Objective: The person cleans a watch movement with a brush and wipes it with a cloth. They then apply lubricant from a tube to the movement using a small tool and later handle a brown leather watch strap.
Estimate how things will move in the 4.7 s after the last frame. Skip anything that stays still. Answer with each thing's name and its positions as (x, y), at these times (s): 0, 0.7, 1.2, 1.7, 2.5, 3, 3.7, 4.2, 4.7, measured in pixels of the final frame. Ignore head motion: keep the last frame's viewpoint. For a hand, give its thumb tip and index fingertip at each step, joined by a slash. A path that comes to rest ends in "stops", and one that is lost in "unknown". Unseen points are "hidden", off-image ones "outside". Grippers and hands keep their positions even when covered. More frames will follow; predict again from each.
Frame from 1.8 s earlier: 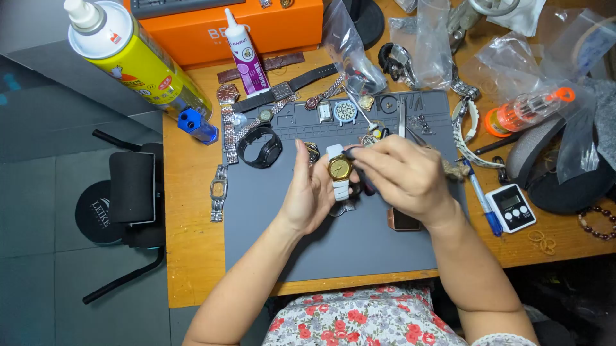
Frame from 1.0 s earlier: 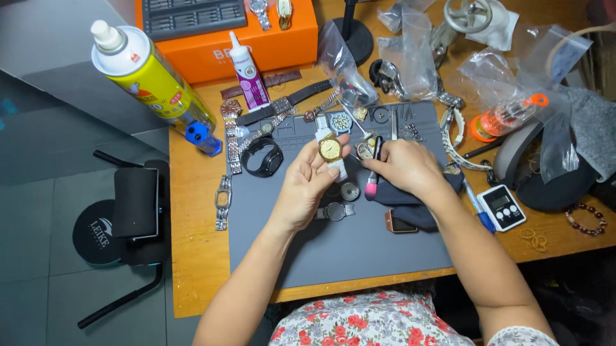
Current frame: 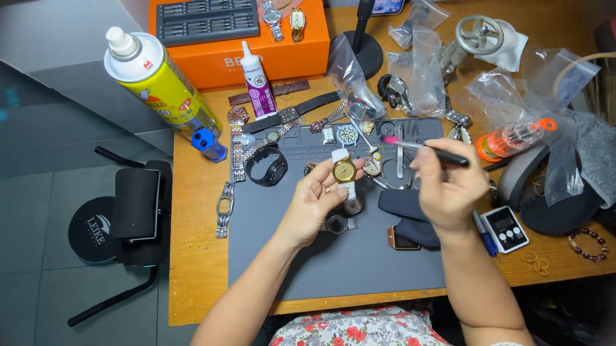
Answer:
gold watch with white strap: (344, 171) (346, 168) (299, 146) (316, 152) (345, 168) (343, 167) (344, 168) (345, 169) (350, 171)
pink-tipped brush with black handle: (424, 149) (415, 156) (413, 173) (405, 156) stops
clear round watch crystal: (353, 206) (353, 206) (353, 206) (347, 200) (346, 166) (343, 165) (346, 167) (344, 166) (351, 169)
left hand: (348, 192)/(348, 153) (349, 190)/(347, 150) (310, 167)/(296, 130) (322, 170)/(316, 141) (349, 192)/(345, 161) (348, 189)/(344, 158) (336, 170)/(343, 157) (336, 170)/(348, 158) (344, 174)/(346, 155)
right hand: (425, 145)/(429, 143) (417, 150)/(416, 150) (407, 164)/(425, 176) (348, 208)/(345, 195) (354, 174)/(349, 174) (352, 175)/(345, 173) (361, 166)/(356, 163) (359, 172)/(353, 171) (360, 169)/(352, 174)

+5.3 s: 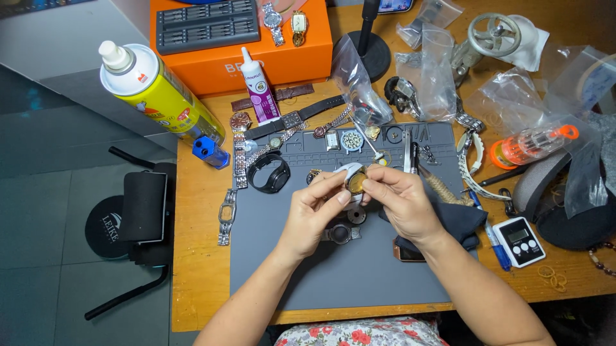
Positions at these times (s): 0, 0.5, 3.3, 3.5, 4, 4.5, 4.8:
gold watch with white strap: (355, 183) (349, 180) (318, 161) (301, 151) (272, 150) (278, 147) (275, 140)
metal watch press with handwheel: (484, 44) (484, 44) (446, 132) (415, 177) (340, 175) (321, 190) (333, 194)
left hand: (352, 195)/(352, 170) (348, 191)/(348, 184) (312, 170)/(316, 155) (299, 164)/(302, 147) (273, 162)/(278, 146) (277, 160)/(281, 144) (272, 155)/(276, 136)
right hand: (364, 179)/(359, 187) (355, 185)/(350, 186) (488, 116)/(491, 112) (415, 187)/(423, 122) (317, 188)/(338, 139) (288, 222)/(331, 164) (410, 174)/(408, 148)

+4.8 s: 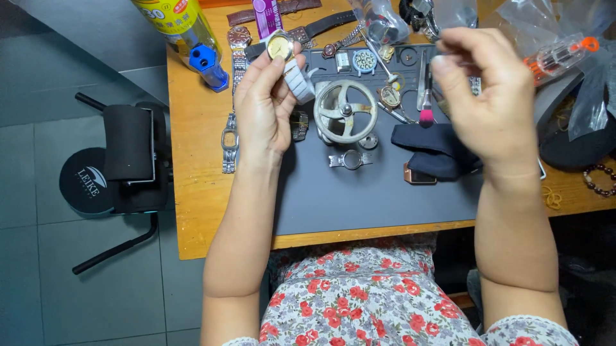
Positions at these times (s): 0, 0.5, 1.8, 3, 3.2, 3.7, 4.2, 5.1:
gold watch with white strap: (280, 48) (278, 50) (285, 184) hidden hidden hidden hidden hidden
dark cleaning cloth: (435, 150) (433, 141) (362, 284) (350, 206) (344, 208) (319, 197) (313, 193) (323, 195)
metal watch press with handwheel: (345, 111) (345, 111) (345, 111) (345, 111) (345, 111) (345, 111) (345, 111) (332, 109)
left hand: (277, 64)/(281, 46) (274, 62)/(279, 45) (274, 196)/(279, 172) (334, 168)/(332, 159) (332, 162)/(334, 155) (327, 146)/(319, 132) (318, 140)/(314, 132) (318, 135)/(319, 125)
right hand: (437, 67)/(435, 39) (419, 157)/(419, 141) (362, 266)/(354, 264) (342, 162)/(349, 149) (346, 161)/(343, 140) (346, 143)/(351, 141) (337, 133)/(339, 132) (345, 134)/(334, 99)

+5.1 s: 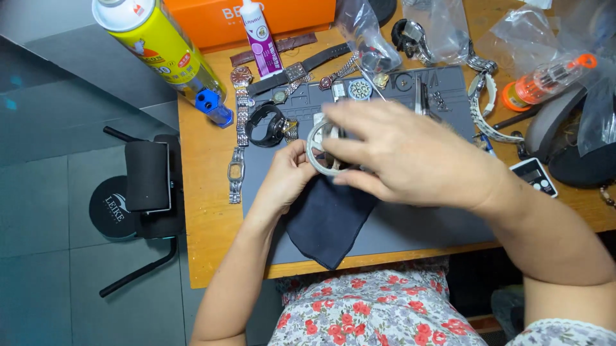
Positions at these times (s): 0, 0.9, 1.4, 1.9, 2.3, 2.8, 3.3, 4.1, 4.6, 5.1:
dark cleaning cloth: (329, 221) (332, 232) (337, 224) (331, 232) (336, 223) (334, 239) (336, 226) (339, 228) (338, 225) (337, 223)
left hand: (323, 163)/(324, 153) (322, 168)/(327, 155) (322, 167)/(323, 163) (324, 166)/(325, 156) (329, 167)/(332, 152) (330, 166)/(336, 156) (328, 167)/(327, 154) (330, 170)/(326, 158) stops
right hand: (341, 168)/(329, 137) (303, 169)/(283, 134) (300, 158)/(327, 130) (297, 152)/(296, 121) (306, 156)/(319, 118) (307, 152)/(305, 124) (302, 155)/(325, 134) (304, 174)/(292, 133) (299, 164)/(307, 117) (292, 161)/(308, 124)

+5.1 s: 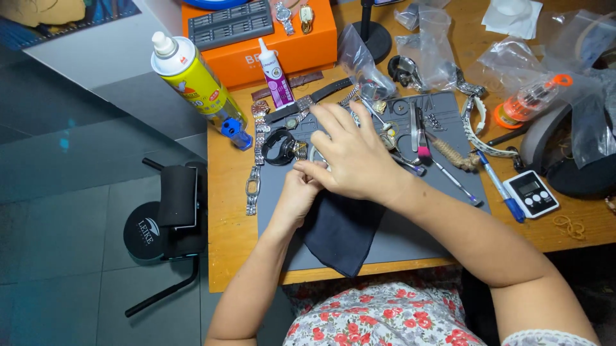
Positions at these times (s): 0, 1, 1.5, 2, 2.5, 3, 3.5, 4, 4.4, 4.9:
metal watch press with handwheel: (327, 157) (328, 160) (333, 149) (328, 142) (333, 136) (332, 145) (323, 143) (326, 150) (330, 143) (325, 151)
right hand: (298, 171)/(311, 139) (305, 172)/(302, 153) (304, 168)/(325, 145) (312, 170)/(310, 136) (314, 166)/(313, 139) (316, 175)/(311, 139) (308, 165)/(306, 149) (335, 182)/(307, 161) (333, 181)/(304, 155) (309, 184)/(300, 140)

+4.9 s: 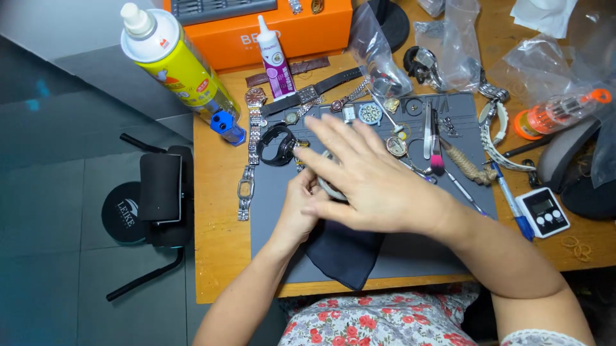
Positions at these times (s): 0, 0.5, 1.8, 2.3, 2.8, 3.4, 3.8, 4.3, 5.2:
gold watch with white strap: hidden hidden (364, 190) (363, 185) (354, 149) (352, 129) (358, 138) (353, 147) (329, 143)
dark cleaning cloth: (345, 252) (339, 246) (352, 235) (355, 227) (361, 200) (365, 183) (386, 170) (406, 174) hidden
metal watch press with handwheel: (339, 171) (340, 165) outside outside outside outside stops
left hand: (331, 189)/(334, 175) (334, 185)/(330, 174) (340, 201)/(349, 179) (340, 196)/(348, 174) (337, 167)/(346, 156) (352, 149)/(352, 132) (342, 147)/(350, 130) (350, 143)/(352, 136) (331, 143)/(340, 139)
right hand: (316, 205)/(308, 152) (307, 191)/(330, 133) outside outside unknown

